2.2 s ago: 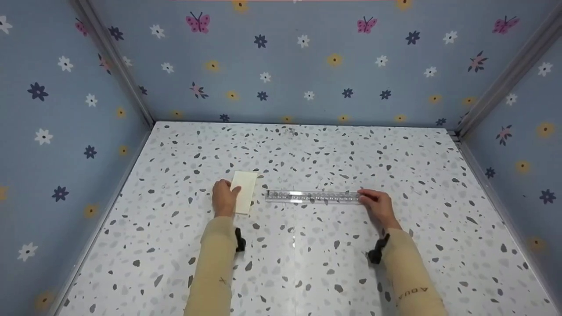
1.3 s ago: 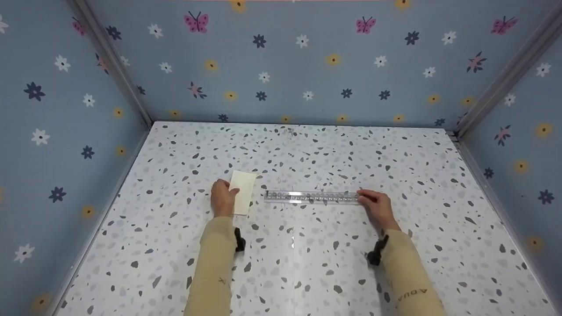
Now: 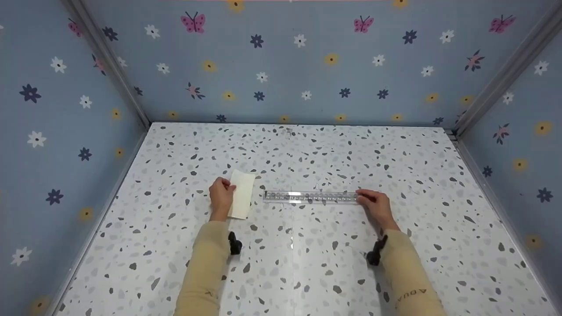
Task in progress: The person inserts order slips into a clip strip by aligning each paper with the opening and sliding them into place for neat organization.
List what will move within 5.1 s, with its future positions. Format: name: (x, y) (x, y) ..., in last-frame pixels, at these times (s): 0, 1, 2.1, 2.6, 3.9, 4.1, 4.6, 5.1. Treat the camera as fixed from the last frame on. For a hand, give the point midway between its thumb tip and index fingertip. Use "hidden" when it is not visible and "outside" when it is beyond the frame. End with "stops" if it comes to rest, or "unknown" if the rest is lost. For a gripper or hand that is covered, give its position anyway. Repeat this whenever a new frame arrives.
cream paper order slip: (239, 194) (243, 194) (255, 206) (262, 213) (272, 219) (273, 218) stops
left hand: (225, 181) (230, 180) (242, 193) (247, 201) (255, 208) (256, 208) (257, 204) (260, 204)

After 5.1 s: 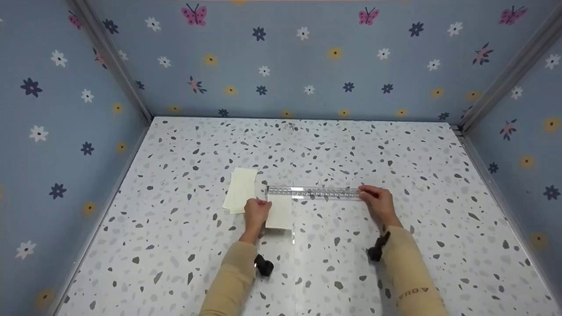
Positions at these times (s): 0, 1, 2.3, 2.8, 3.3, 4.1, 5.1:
cream paper order slip: (278, 212) (285, 212) (292, 213) (294, 213) (297, 213) (303, 213) (308, 213)
left hand: (262, 199) (269, 198) (276, 199) (278, 198) (281, 199) (287, 199) (292, 199)

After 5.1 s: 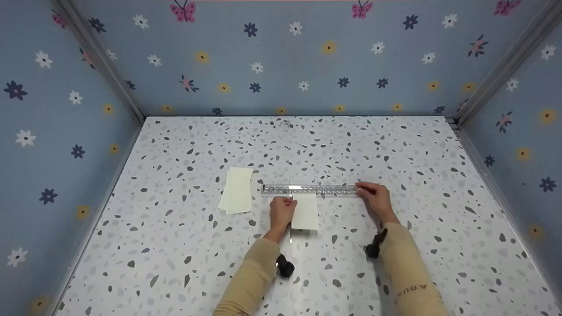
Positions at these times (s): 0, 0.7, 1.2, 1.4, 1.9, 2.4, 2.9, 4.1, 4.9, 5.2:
cream paper order slip: (305, 212) (309, 212) (311, 212) (312, 212) (315, 212) (317, 212) (320, 212) (327, 212) (332, 212) (334, 212)
left hand: (288, 198) (292, 198) (295, 198) (296, 197) (299, 198) (300, 198) (303, 197) (310, 197) (315, 197) (318, 197)

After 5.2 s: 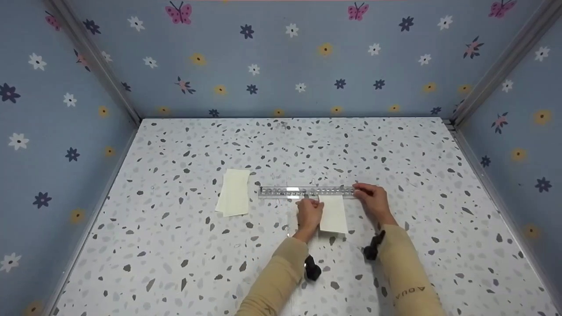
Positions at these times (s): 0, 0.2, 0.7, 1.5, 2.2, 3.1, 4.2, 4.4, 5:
cream paper order slip: (332, 214) (333, 215) (336, 214) (340, 214) (344, 214) (349, 214) (353, 212) stops
left hand: (315, 199) (316, 199) (318, 199) (322, 199) (326, 200) (330, 199) stops

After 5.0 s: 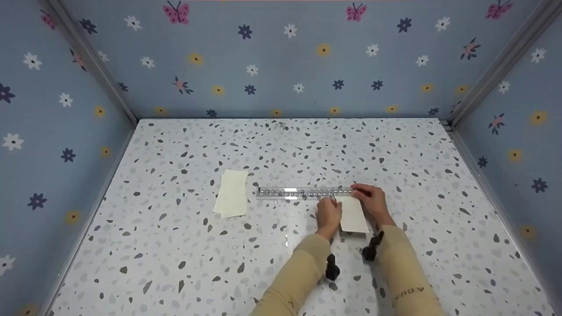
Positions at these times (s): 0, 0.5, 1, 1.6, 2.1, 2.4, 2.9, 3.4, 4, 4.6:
left hand: (333, 200) (333, 200) (328, 196) (322, 194) (312, 192) (300, 187) (277, 177) (254, 172) (231, 171) (224, 178)

